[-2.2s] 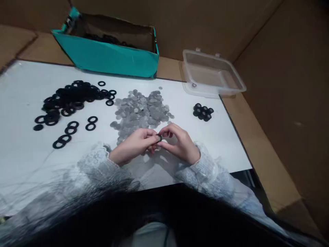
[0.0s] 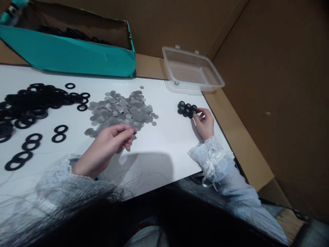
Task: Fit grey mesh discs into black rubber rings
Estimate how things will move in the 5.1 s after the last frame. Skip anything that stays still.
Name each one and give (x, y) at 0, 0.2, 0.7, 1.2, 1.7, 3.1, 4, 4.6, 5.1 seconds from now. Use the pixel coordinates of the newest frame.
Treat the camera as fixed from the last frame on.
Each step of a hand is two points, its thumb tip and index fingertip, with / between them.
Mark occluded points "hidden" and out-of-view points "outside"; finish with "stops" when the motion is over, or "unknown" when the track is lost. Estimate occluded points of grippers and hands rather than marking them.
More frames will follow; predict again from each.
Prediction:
left hand: (135, 131)/(135, 137) (134, 132)/(134, 138) (124, 127)/(125, 131) (32, 119)/(31, 122) (45, 117)/(45, 115) (104, 120)/(105, 116) (130, 138)/(133, 134) (132, 137)/(135, 133) (136, 138)/(137, 138)
right hand: (195, 115)/(195, 111) (195, 115)/(195, 111) (198, 116)/(201, 112) (160, 134)/(158, 135) (146, 134)/(144, 137) (136, 138)/(138, 138) (132, 140)/(136, 140) (133, 139)/(137, 140) (130, 144)/(139, 143)

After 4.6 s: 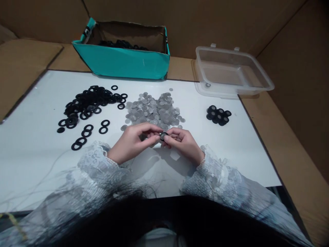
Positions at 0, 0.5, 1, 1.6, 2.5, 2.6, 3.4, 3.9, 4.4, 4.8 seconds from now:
left hand: (160, 136)/(162, 132) (163, 138)/(164, 138) (161, 138)/(161, 141) (160, 135)/(160, 139) (162, 136)/(162, 135) (163, 137)/(162, 137) (161, 137)/(160, 141) (161, 136)/(161, 137) (164, 139)/(162, 139) (161, 139)/(162, 141)
right hand: (161, 139)/(164, 140) (157, 143)/(164, 143) (155, 146)/(164, 145) (155, 145)/(165, 145) (162, 136)/(166, 139) (162, 136)/(167, 139) (162, 135)/(168, 139) (162, 136)/(167, 136) (165, 139)/(168, 140) (163, 141)/(169, 141)

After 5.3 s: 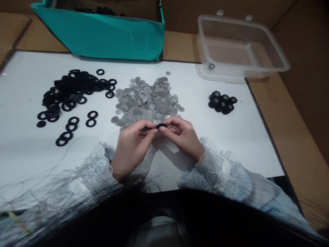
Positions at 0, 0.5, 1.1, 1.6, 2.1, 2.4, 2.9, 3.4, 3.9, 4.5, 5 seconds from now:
right hand: (158, 129)/(163, 128) (160, 135)/(165, 139) (158, 131)/(163, 131) (156, 135)/(165, 135) (161, 133)/(165, 133) (158, 135)/(166, 137) (159, 133)/(162, 135) (156, 135)/(164, 134) (157, 133)/(162, 134) (160, 131)/(163, 130) (157, 131)/(161, 130)

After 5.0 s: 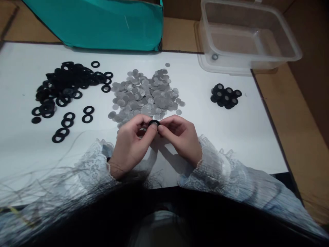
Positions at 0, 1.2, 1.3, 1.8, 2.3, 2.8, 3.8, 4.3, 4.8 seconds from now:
black rubber ring: (154, 125) (157, 130) (156, 130) (158, 137) (157, 125) (154, 126) (156, 129) (160, 130) (165, 129)
left hand: (157, 127)/(155, 129) (163, 133)/(159, 137) (163, 133)/(159, 138) (159, 139)/(157, 145) (160, 128)/(157, 126) (153, 127)/(153, 130) (151, 130)/(155, 129) (152, 131)/(156, 131) (155, 133)/(159, 133)
right hand: (155, 127)/(159, 126) (151, 137)/(155, 129) (151, 137)/(155, 129) (151, 146)/(151, 139) (155, 129)/(162, 125) (156, 129)/(158, 130) (158, 134)/(159, 129) (162, 135)/(164, 133) (163, 132)/(163, 136)

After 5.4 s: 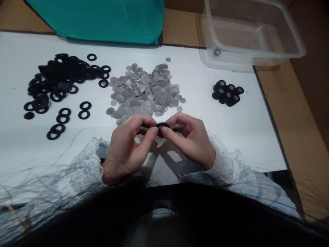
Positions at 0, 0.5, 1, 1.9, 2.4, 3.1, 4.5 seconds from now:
black rubber ring: (163, 128) (164, 129) (160, 125) (155, 127) (153, 125) (156, 131) (159, 137)
grey mesh disc: (163, 129) (163, 130) (160, 126) (156, 128) (154, 125) (156, 130) (158, 136)
left hand: (154, 129)/(155, 130) (157, 130)/(156, 131) (156, 127)/(155, 126) (154, 128)/(155, 131) (157, 125)/(157, 129) (161, 131)/(160, 135) (165, 138)/(161, 145)
right hand: (157, 131)/(165, 132) (156, 132)/(165, 134) (158, 128)/(162, 125) (153, 134)/(164, 133) (158, 130)/(156, 124) (156, 137)/(153, 126) (156, 142)/(154, 134)

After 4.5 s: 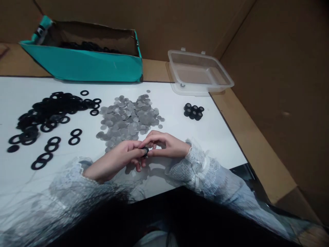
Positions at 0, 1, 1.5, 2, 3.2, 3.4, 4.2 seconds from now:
black rubber ring: (145, 151) (146, 155) (163, 133) (193, 110) stops
grey mesh disc: (145, 151) (146, 155) (163, 133) hidden (194, 109) stops
black rubber ring: hidden hidden hidden hidden (58, 121) (55, 122) (134, 132)
left hand: (151, 152)/(148, 158) (152, 156)/(148, 163) (148, 143)/(146, 149) (144, 136)/(141, 145) (70, 122)/(57, 123) (71, 122)/(52, 121) (136, 136)/(136, 128)
right hand: (144, 157)/(142, 151) (146, 161)/(142, 155) (163, 137)/(160, 131) (189, 113)/(189, 108) (150, 131)/(149, 128) (150, 128)/(146, 125) (146, 125)/(144, 124)

